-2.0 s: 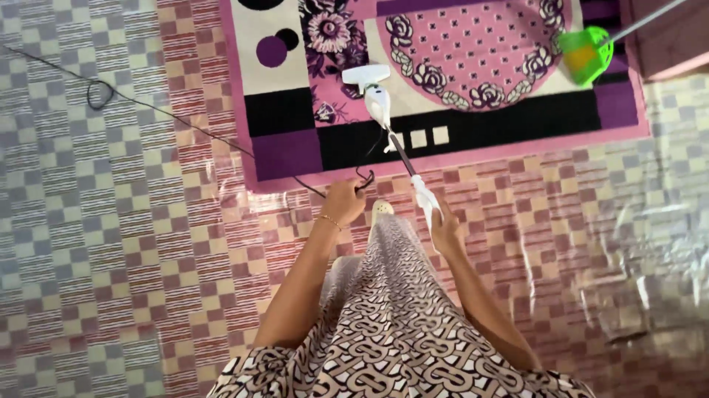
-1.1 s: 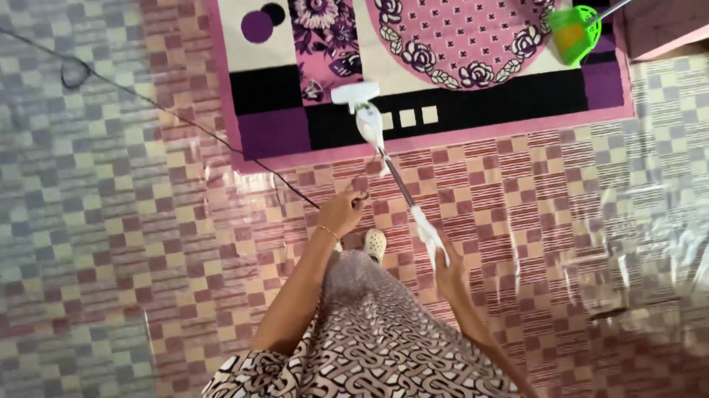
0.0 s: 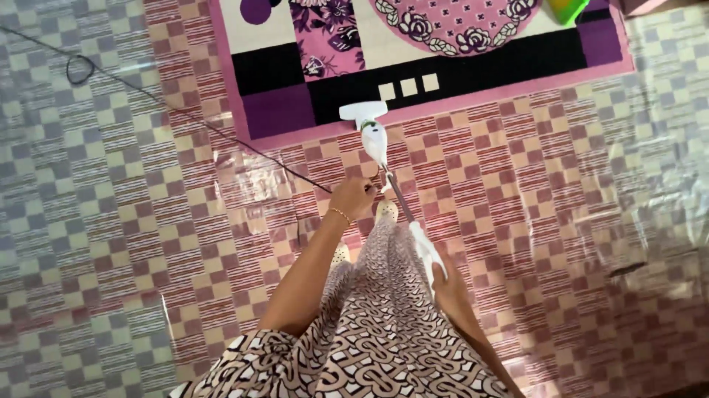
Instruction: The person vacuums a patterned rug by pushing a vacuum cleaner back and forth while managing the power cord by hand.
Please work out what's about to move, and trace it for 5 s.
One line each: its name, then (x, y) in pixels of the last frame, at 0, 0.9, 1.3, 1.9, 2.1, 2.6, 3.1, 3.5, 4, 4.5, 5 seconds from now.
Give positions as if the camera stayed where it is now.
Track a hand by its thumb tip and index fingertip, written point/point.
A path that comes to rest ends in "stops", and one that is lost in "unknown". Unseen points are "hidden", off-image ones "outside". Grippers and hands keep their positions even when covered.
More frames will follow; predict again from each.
white stick vacuum cleaner: (376, 144) (374, 77) (394, 104) (398, 85) (402, 62) (413, 9) (429, 56) (414, 3) outside outside outside
black power cord: (319, 186) (281, 191) (309, 175) (320, 150) (327, 142) (351, 120) (365, 98) (358, 63) outside outside outside
left hand: (373, 190)/(372, 190) (327, 186)/(328, 184) (360, 174)/(360, 175) (373, 142)/(372, 144) (376, 136)/(373, 142) (398, 108)/(396, 115) (419, 81)/(410, 82) (405, 40)/(401, 43) outside outside outside
right hand: (435, 262)/(439, 246) (396, 158)/(405, 145) (472, 196)/(476, 182) (419, 203)/(425, 189) (431, 170)/(437, 158) (466, 91)/(468, 82) (511, 152)/(510, 140) (473, 98)/(471, 84) outside outside (477, 34)/(477, 24)

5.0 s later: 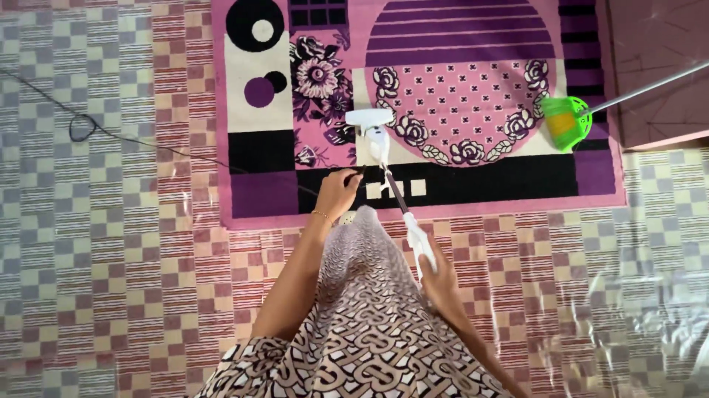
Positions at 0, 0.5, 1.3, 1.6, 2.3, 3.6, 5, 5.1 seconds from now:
white stick vacuum cleaner: (378, 146) (372, 124) (357, 13) (363, 7) (365, 31) outside outside outside
black power cord: (309, 190) (304, 179) (288, 127) (293, 108) (284, 89) (314, 1) (311, 27) (313, 20)
left hand: (358, 176)/(355, 174) (355, 164)/(351, 163) (333, 120)/(332, 119) (340, 91)/(341, 91) (337, 70)/(335, 75) outside (361, 1)/(359, 6) outside/(361, 3)
right hand: (423, 254)/(429, 235) (412, 240)/(415, 227) (401, 113)/(403, 95) (437, 84)/(437, 68) (388, 150)/(395, 137) outside (414, 59)/(420, 45) (411, 50)/(418, 37)

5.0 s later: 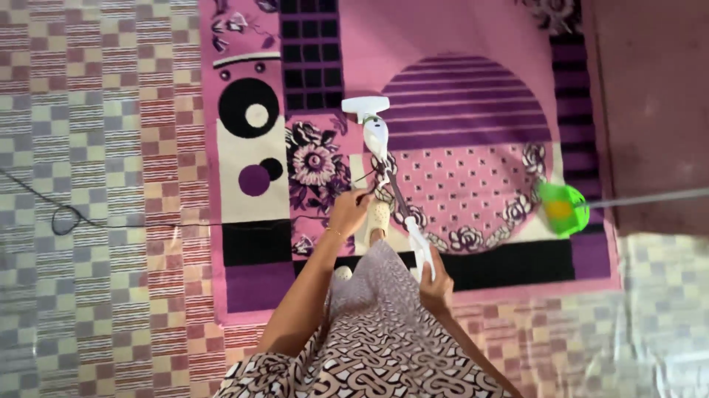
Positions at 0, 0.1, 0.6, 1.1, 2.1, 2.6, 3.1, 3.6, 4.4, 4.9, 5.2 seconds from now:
white stick vacuum cleaner: (377, 137) (376, 116) (371, 19) (371, 5) (360, 43) outside outside outside outside outside outside
black power cord: (318, 218) (320, 205) (319, 145) (320, 131) (289, 137) (300, 82) (305, 35) (307, 77) (294, 88) (299, 41) (307, 12)
left hand: (370, 193)/(367, 189) (370, 184)/(369, 182) (363, 126)/(364, 127) (367, 109)/(365, 109) (342, 109)/(343, 111) (343, 50)/(344, 45) (346, 16)/(349, 7) (357, 45)/(361, 42) (344, 57)/(347, 51) (345, 12)/(344, 7) outside
right hand: (427, 260)/(432, 241) (422, 238)/(429, 219) (410, 112)/(413, 95) (425, 88)/(428, 70) (388, 144)/(399, 131) (398, 38)/(405, 23) outside (407, 88)/(406, 72) (397, 92)/(403, 81) (389, 2)/outside outside

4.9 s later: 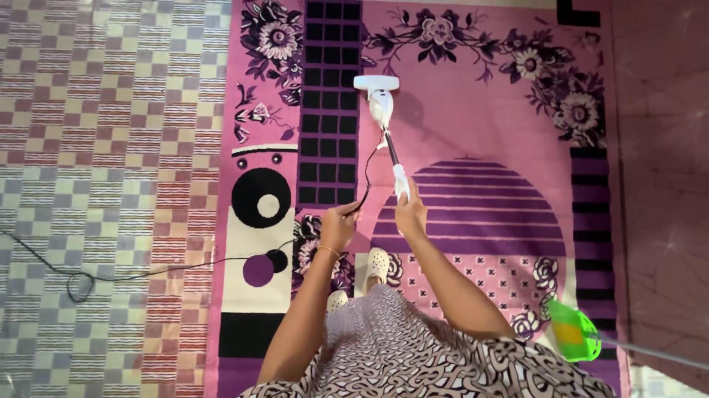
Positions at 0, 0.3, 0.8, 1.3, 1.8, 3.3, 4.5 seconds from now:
white stick vacuum cleaner: (381, 109) (387, 89) (386, 139) (371, 208) (375, 147) (384, 35) (375, 8)
black power cord: (308, 237) (318, 216) (311, 243) (287, 263) (290, 233) (306, 121) (291, 107)
left hand: (357, 212)/(357, 203) (365, 192)/(365, 182) (362, 207)/(366, 199) (346, 227)/(351, 219) (343, 195)/(347, 186) (357, 88)/(362, 78) (346, 73)/(351, 65)
right hand: (404, 194)/(410, 178) (417, 164)/(424, 148) (419, 238)/(424, 220) (405, 325)/(412, 303) (402, 262)/(413, 246) (415, 134)/(422, 120) (393, 104)/(400, 92)

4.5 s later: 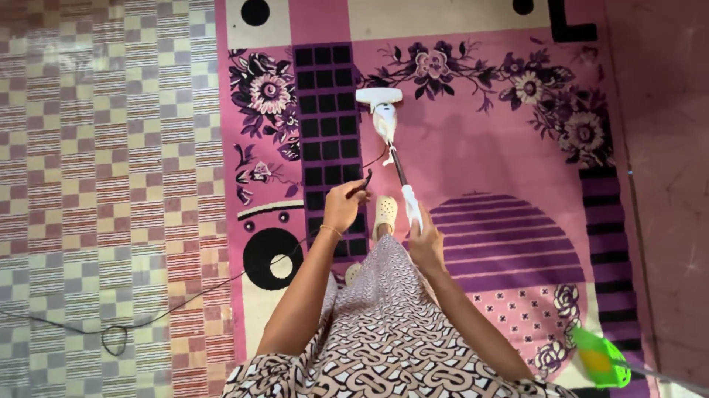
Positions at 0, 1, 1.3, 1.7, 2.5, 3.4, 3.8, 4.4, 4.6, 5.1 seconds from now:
white stick vacuum cleaner: (385, 123) (383, 4) (384, 19) (385, 81) (374, 43) outside outside (375, 2) outside outside
black power cord: (310, 235) (330, 139) (323, 151) (312, 175) (299, 157) (318, 44) (316, 57) (305, 79) (300, 75) (300, 36)
left hand: (363, 193)/(366, 182) (370, 96)/(371, 94) (365, 99)/(365, 101) (359, 122)/(360, 114) (345, 109)/(350, 105) (351, 8)/(353, 12) (351, 20)/(357, 9) (351, 32)/(357, 26) (346, 30)/(353, 25) outside
right hand: (416, 221)/(420, 203) (417, 72)/(421, 58) (423, 95)/(427, 81) (429, 175)/(436, 162) (406, 143)/(414, 129) outside (418, 32)/(423, 20) (417, 90)/(425, 83) (408, 80)/(417, 73) (395, 6)/outside

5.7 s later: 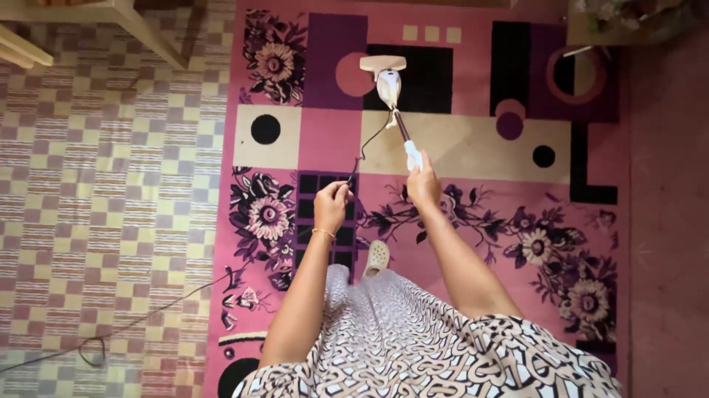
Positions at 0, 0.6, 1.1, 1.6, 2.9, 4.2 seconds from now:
white stick vacuum cleaner: (389, 90) (384, 103) (369, 167) (372, 110) outside outside
black power cord: (302, 237) (300, 228) (280, 233) (279, 221) (316, 117) (281, 102)
left hand: (345, 185)/(347, 183) (355, 175)/(355, 176) (340, 183)/(342, 185) (336, 173)/(340, 162) (363, 76)/(363, 71) (334, 62)/(337, 59)
right hand: (416, 166)/(423, 152) (420, 187)/(427, 173) (400, 274)/(410, 257) (396, 207)/(403, 189) (424, 31)/(428, 20) (378, 61)/(389, 52)

